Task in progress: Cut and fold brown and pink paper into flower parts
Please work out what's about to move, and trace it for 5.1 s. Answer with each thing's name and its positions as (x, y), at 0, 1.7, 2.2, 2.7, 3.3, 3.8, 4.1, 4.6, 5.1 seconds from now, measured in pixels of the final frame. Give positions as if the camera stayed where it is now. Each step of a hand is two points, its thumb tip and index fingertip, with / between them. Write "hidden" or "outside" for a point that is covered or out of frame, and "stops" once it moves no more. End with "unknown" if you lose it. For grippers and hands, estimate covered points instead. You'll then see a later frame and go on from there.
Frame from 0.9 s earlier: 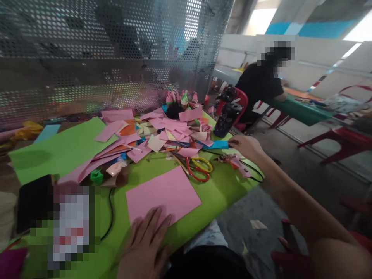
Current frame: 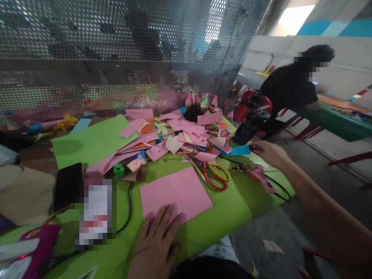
blue utility knife: hidden hidden hidden hidden hidden (193, 139) (202, 142) (236, 175) (249, 210)
small pink paper scrap: (210, 118) (208, 122) (209, 112) (211, 116) (213, 120) (216, 124) stops
right hand: (253, 149)/(249, 148) (212, 129)/(212, 125) (205, 120)/(197, 117) unknown

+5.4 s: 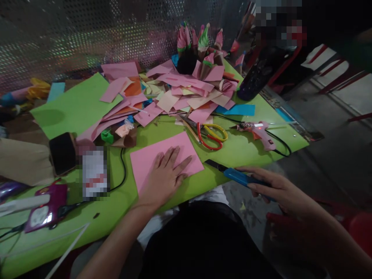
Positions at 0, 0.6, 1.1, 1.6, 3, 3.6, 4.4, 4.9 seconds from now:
blue utility knife: (237, 177) (235, 176) (233, 178) (232, 178) (211, 191) (206, 194) (183, 206) (176, 211)
left hand: (184, 173)/(192, 155) (186, 174)/(193, 156) (185, 174)/(194, 158) (187, 175)/(195, 159) (189, 175)/(196, 158) (172, 182)/(179, 166) (164, 179)/(174, 166) (167, 182)/(175, 167)
right hand: (246, 185)/(235, 169) (246, 185)/(234, 172) (241, 187)/(230, 173) (238, 187)/(227, 172) (218, 199)/(206, 182) (213, 200)/(204, 183) (194, 210)/(185, 191) (191, 214)/(183, 194)

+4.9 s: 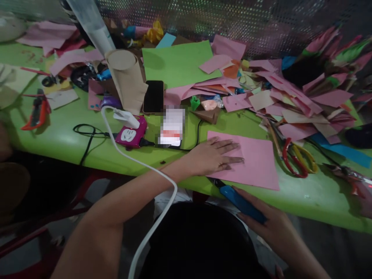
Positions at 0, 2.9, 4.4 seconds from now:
pink paper sheet: (241, 160) (238, 135) (230, 159)
blue utility knife: (238, 201) (251, 114) (251, 114)
pink paper half-sheet: hidden (312, 72) (260, 91)
left hand: (231, 169)/(244, 160) (221, 121)/(221, 127) (228, 183)/(229, 180)
right hand: (240, 213)/(234, 189) (323, 78)/(309, 89) (270, 174)/(259, 167)

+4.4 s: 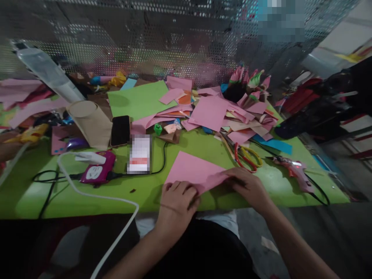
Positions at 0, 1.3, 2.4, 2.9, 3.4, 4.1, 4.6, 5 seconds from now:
left hand: (197, 196)/(198, 193) (185, 182)/(190, 169) (186, 183)/(192, 171) (184, 185)/(192, 171) (197, 195)/(205, 185) (201, 202)/(203, 186) (176, 214)/(180, 199) (192, 218)/(190, 195)
right hand: (228, 179)/(220, 175) (229, 183)/(213, 174) (232, 190)/(217, 175) (230, 190)/(218, 176) (223, 191)/(212, 182) (232, 190)/(223, 175) (227, 181)/(224, 177) (199, 173)/(200, 158)

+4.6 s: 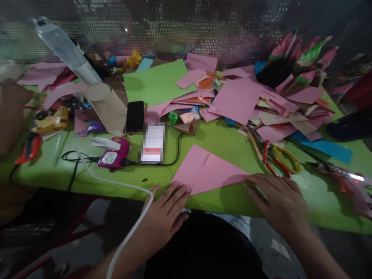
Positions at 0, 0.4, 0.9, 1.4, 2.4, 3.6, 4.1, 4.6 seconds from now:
pink paper sheet: (208, 171) (202, 171) (206, 173) (233, 146) (226, 141) (223, 153) (232, 160) (230, 181)
left hand: (186, 210)/(192, 195) (203, 216)/(203, 192) (201, 207)/(199, 192) (197, 174)/(185, 141) (205, 135)/(202, 136) (202, 135)/(199, 125) (223, 148)/(216, 128) (208, 172)/(211, 173)
right hand: (248, 184)/(245, 178) (215, 169)/(217, 152) (213, 169)/(220, 165) (238, 142)/(236, 138) (238, 140)/(234, 133) unknown

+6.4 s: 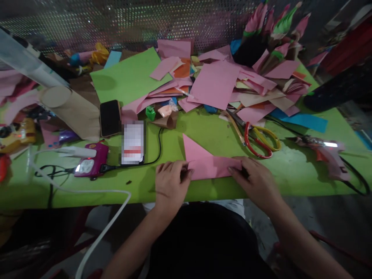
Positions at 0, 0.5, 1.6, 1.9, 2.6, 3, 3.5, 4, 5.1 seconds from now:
blue utility knife: (210, 109) (210, 109) (210, 109) (210, 109) (210, 109) (210, 109) (206, 108) (212, 94) (268, 174)
pink paper half-sheet: (215, 84) (215, 84) (215, 84) (215, 84) (215, 84) (215, 84) (194, 80) (195, 73) (206, 73)
left hand: (191, 169)/(189, 167) (204, 182)/(215, 167) (188, 198)/(199, 181) (189, 188)/(198, 174) (197, 175)/(202, 153) (195, 175)/(201, 160) (197, 176)/(203, 160) (196, 175)/(201, 172) (193, 174)/(199, 163)
right hand: (229, 167)/(227, 166) (227, 167)/(225, 161) (240, 189)/(228, 178) (241, 180)/(229, 171) (228, 121)/(219, 117) (232, 101)/(225, 102) (208, 104)/(209, 102) (217, 97)/(215, 94) (279, 184)/(270, 170)

